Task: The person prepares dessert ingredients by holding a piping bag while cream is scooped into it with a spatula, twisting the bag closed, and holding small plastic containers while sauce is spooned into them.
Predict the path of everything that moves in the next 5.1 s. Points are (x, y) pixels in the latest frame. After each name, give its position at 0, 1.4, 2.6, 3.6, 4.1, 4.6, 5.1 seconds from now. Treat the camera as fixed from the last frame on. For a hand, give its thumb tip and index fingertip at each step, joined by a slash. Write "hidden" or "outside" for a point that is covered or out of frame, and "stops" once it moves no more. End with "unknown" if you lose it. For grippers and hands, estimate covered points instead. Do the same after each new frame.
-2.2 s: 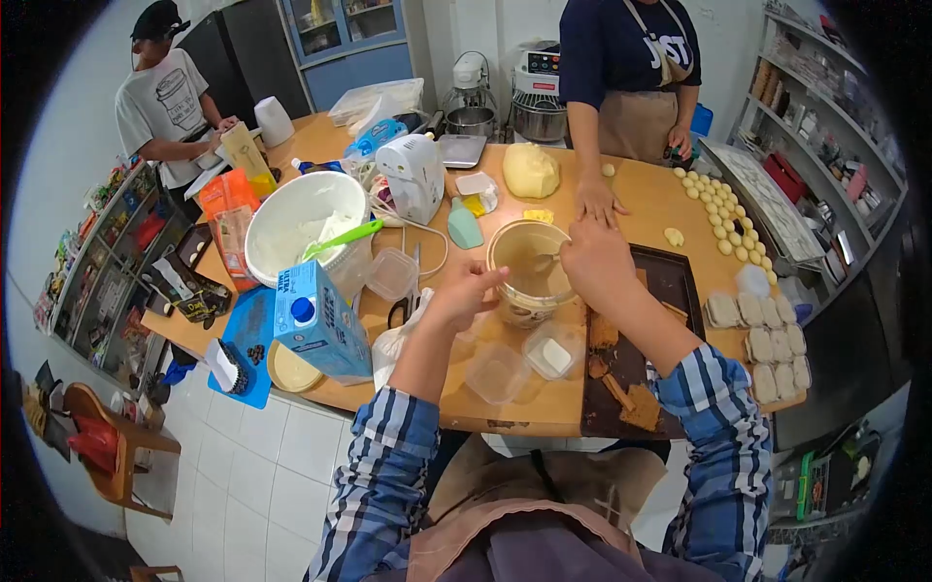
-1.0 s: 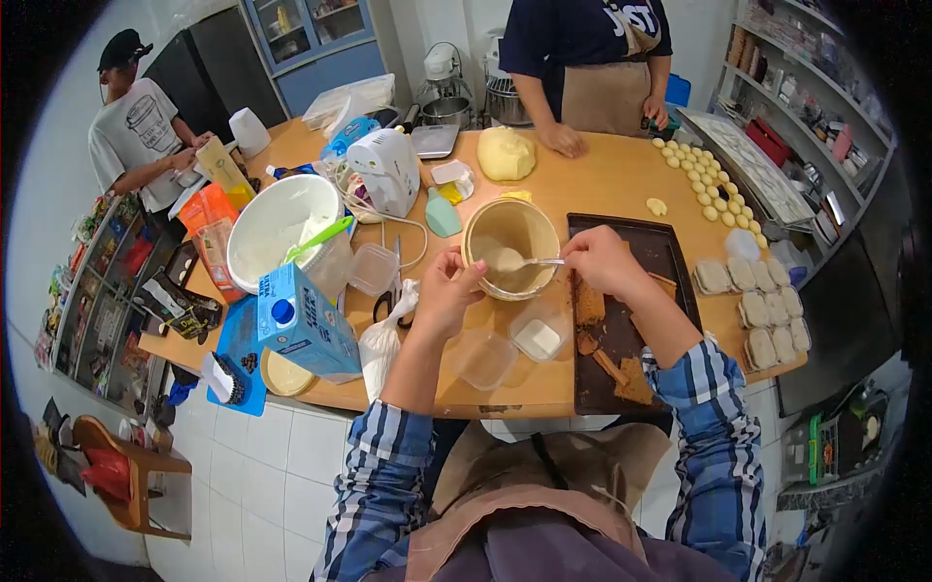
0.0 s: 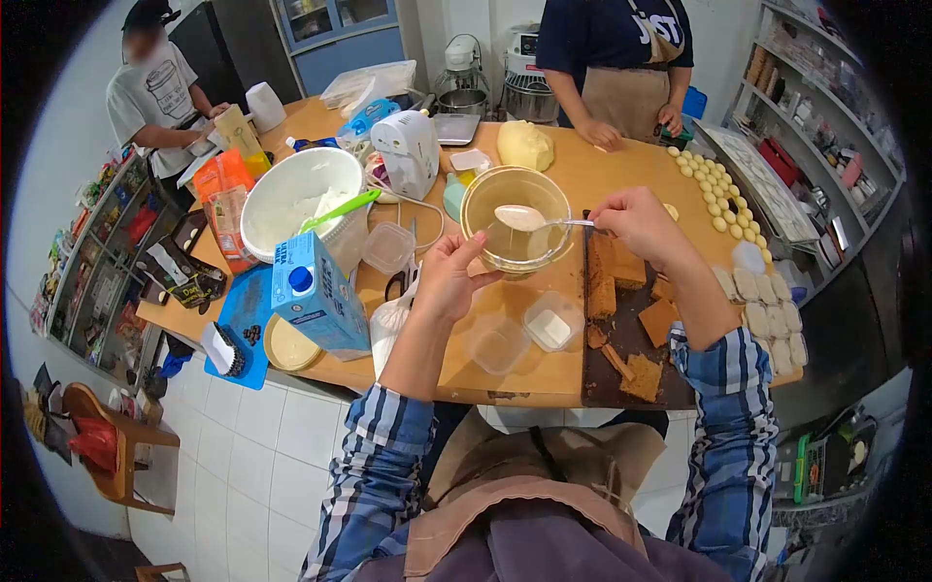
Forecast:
metal spoon: (536, 220) (543, 224) (521, 231) (498, 253) (503, 263) (489, 253) (485, 246)
small clear plastic container: hidden (458, 283) (472, 270) (462, 277) stops
left hand: (476, 232)/(477, 243) (464, 323)/(457, 307) (493, 296)/(439, 249) (488, 310)/(428, 260) (486, 309)/(423, 259) (487, 304)/(431, 258) (484, 301)/(435, 259)
right hand: (599, 221)/(595, 228) (600, 224)/(596, 229) (587, 227)/(578, 231) (574, 265)/(564, 246) (561, 260)/(557, 255) (552, 259)/(550, 261) (542, 252)/(543, 255)

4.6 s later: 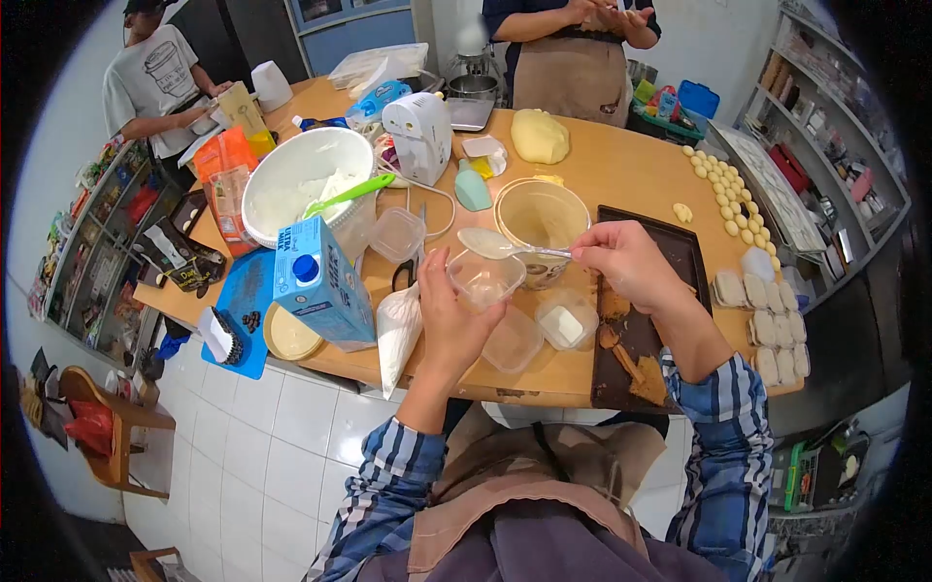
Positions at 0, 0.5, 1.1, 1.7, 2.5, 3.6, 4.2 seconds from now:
round plastic sauce tub: (542, 228) (542, 228) (542, 228) (542, 228) (568, 233) (560, 229) (560, 229)
metal spoon: (508, 247) (504, 239) (535, 201) (566, 226) (583, 255) (567, 220) (577, 216)
left hand: (503, 300)/(446, 249) (498, 296)/(448, 249) (492, 298)/(451, 256) (498, 261)/(472, 245) (544, 246)/(523, 251) (524, 371)/(472, 316) (523, 365)/(465, 314)
right hand: (574, 257)/(571, 259) (564, 250)/(564, 252) (591, 218)/(589, 222) (613, 226)/(610, 222) (606, 247)/(607, 245) (624, 225)/(619, 226) (635, 222)/(630, 221)

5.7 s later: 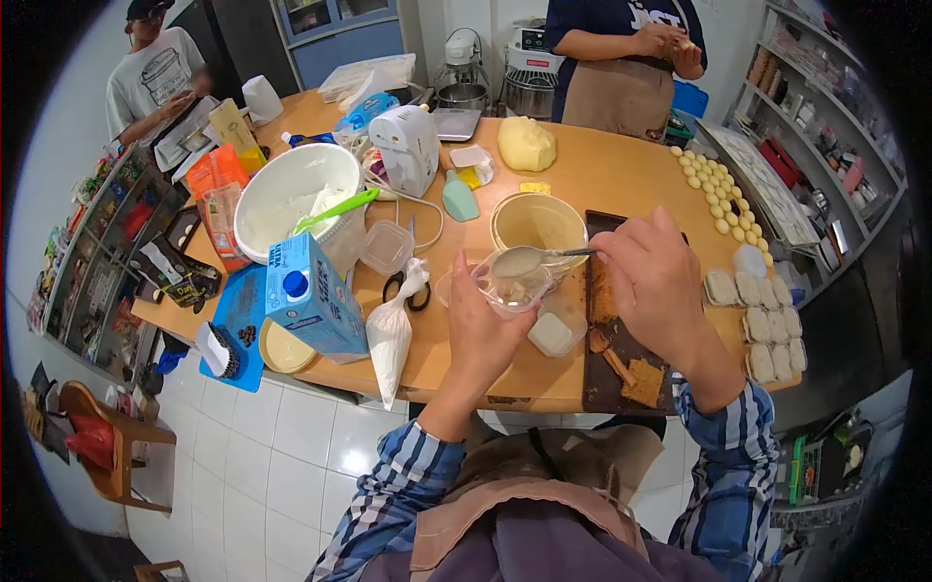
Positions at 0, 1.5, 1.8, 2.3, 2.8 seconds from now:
metal spoon: (537, 258) (537, 269) (539, 270) (532, 262) (557, 234)
right hand: (617, 262)/(605, 246) (607, 310)/(602, 278) (609, 285)/(604, 266) (602, 264)/(597, 264) (611, 233)/(610, 229)

